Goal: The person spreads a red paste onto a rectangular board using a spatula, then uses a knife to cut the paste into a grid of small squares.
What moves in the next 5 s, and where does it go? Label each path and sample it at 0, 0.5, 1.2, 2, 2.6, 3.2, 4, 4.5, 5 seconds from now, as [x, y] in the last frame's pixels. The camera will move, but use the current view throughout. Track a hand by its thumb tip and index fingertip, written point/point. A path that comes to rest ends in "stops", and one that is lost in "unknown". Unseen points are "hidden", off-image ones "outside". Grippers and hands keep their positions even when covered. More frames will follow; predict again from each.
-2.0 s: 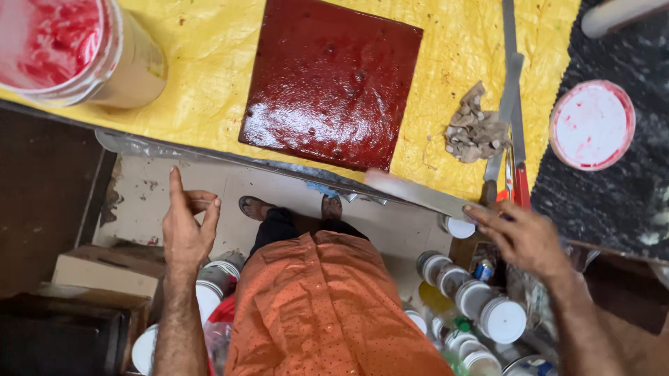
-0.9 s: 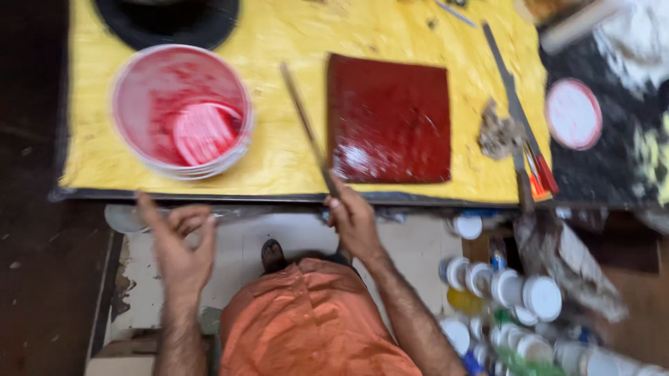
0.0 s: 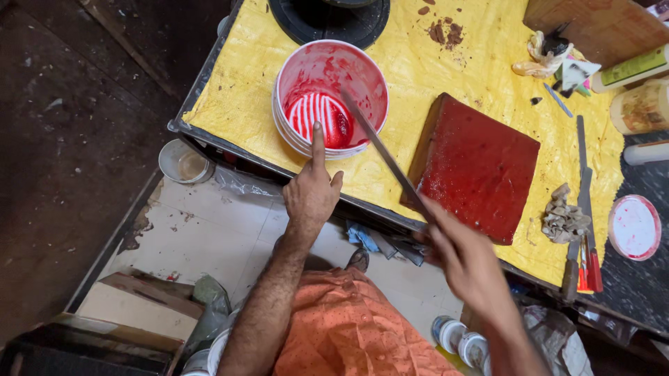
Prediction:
blue-handled metal spatula: [392, 167] [385, 167] [612, 284] outside [629, 238] [620, 283] [605, 235] stops
round white lid with red stains: [634, 227] [634, 227] [634, 227] [634, 227] [634, 227] [634, 227] [634, 227] [626, 309] [643, 245]
crumpled grey-brown rag: [563, 217] [563, 217] [563, 217] [587, 235] [632, 268] [603, 233] [591, 247] [659, 233] [659, 233]
left hand: [341, 178]/[312, 126] [339, 176]/[309, 125] [391, 162]/[342, 121] [570, 245]/[594, 232] [631, 276]/[627, 268] [601, 216]/[594, 214] [572, 243]/[554, 238] [549, 227]/[548, 205] [298, 129]/[281, 115]
right hand: [431, 226]/[422, 193] [409, 200]/[407, 218] [571, 328]/[561, 321] [657, 359]/[661, 344] [592, 292]/[595, 286] [589, 344]/[591, 351] [619, 262]/[633, 277] [600, 332]/[594, 322] [558, 291]/[572, 291]

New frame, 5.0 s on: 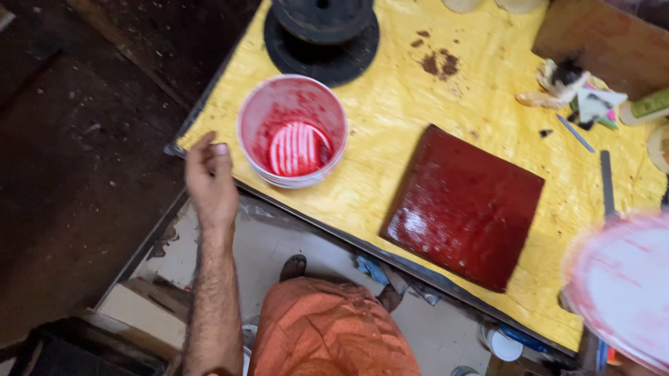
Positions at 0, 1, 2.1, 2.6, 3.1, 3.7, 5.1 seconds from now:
white plastic bucket of red glaze: [293, 132] [295, 145] outside outside outside stops
round white lid with red stains: [625, 292] [293, 134] outside outside outside stops
crumpled grey-brown rag: [651, 280] [651, 280] [651, 280] [651, 280] [651, 280] [651, 280] [638, 350]
long red-handled knife: [608, 193] [608, 193] [608, 193] [608, 193] [608, 193] [608, 193] outside
left hand: [222, 144]/[214, 131] [252, 133]/[257, 119] unknown
right hand: [528, 340]/[548, 343] [326, 162]/[352, 169] outside outside outside outside [599, 374]/[611, 367]

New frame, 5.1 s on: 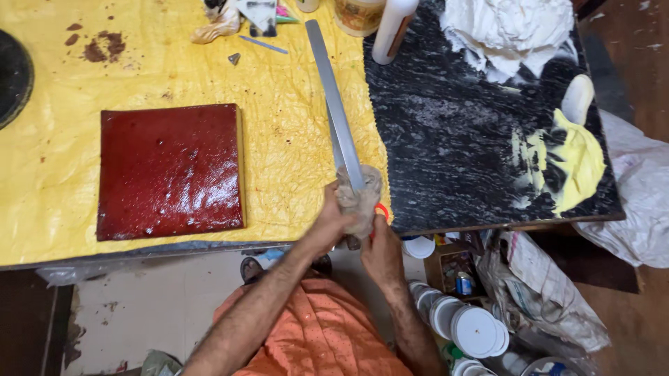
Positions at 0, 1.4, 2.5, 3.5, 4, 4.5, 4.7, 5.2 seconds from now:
crumpled grey-brown rag: [360, 198] [353, 141] stops
long red-handled knife: [340, 125] [458, 227] [238, 166] [239, 173] [236, 171] [255, 169] [254, 170] [263, 169]
left hand: [357, 210]/[347, 180] [322, 172]/[324, 145] [159, 229]/[103, 186] [162, 228]/[102, 185] [162, 228]/[101, 185] stops
right hand: [366, 232]/[373, 221] [406, 323]/[412, 320] [146, 254]/[156, 257] [148, 248]/[156, 249] [147, 245]/[155, 245] [165, 242]/[172, 244] [169, 242]/[177, 243] [179, 237]/[185, 239]

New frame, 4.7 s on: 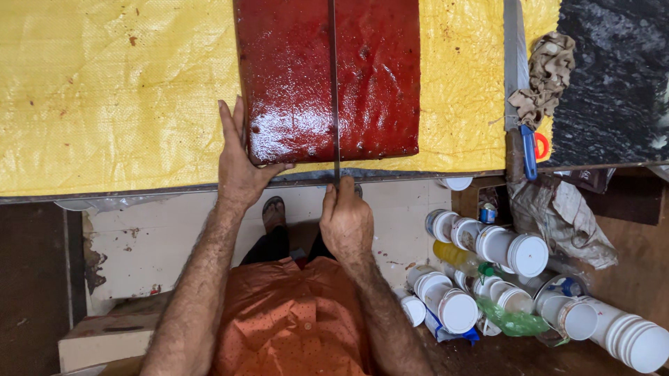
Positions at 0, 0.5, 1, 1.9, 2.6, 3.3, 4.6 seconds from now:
long red-handled knife: [334, 94] [351, 94] [379, 89] [385, 90] [381, 91] [380, 93] [379, 100]
left hand: [296, 164]/[219, 100] [295, 165]/[219, 103] [293, 166]/[220, 104] [350, 188]/[344, 169] [347, 178]/[356, 165] stops
right hand: [329, 188]/[338, 190] [344, 183]/[348, 185] [370, 181]/[376, 186] [379, 178]/[384, 181] stops

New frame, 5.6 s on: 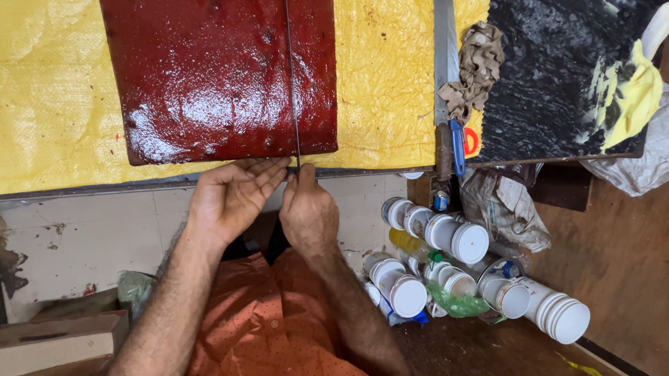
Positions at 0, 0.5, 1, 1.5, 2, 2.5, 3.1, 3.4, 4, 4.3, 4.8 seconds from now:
long red-handled knife: [293, 84] [290, 85] [295, 86] [295, 97] [289, 90] [292, 119] [292, 113] [295, 113] [306, 221] [352, 233] [258, 67]
left hand: [246, 171]/[267, 154] [245, 171]/[265, 155] [245, 171]/[267, 152] [247, 173]/[266, 156] [244, 175]/[260, 157] [245, 169]/[262, 154] [247, 166]/[268, 150] [250, 166]/[267, 159] [244, 160]/[248, 158] [225, 157]/[232, 154] [178, 162]/[205, 150]
right hand: [291, 179]/[299, 176] [292, 180]/[301, 177] [295, 182]/[304, 178] [298, 186]/[306, 181] [291, 183]/[304, 177] [294, 192]/[307, 182] [298, 205]/[305, 201] [300, 209]/[309, 201] [316, 314]/[327, 297] [330, 298]/[341, 288] [258, 189]/[266, 181]

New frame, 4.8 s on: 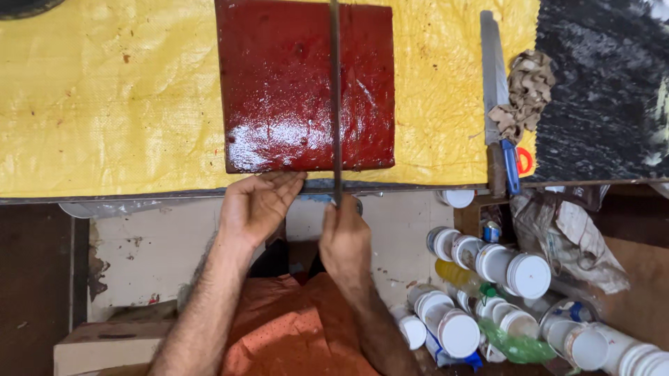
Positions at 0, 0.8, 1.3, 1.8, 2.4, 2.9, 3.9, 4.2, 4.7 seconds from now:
long red-handled knife: [337, 110] [311, 108] [312, 107] [314, 108] [313, 113] [313, 110] [315, 135] [316, 134] [316, 162]
right hand: [330, 205]/[336, 199] [311, 189]/[316, 194] [311, 189]/[317, 192] [312, 189]/[319, 190] [309, 189]/[316, 192] [311, 189]/[319, 189] [312, 199]/[322, 197] [307, 208]/[320, 196] [314, 215]/[334, 196]

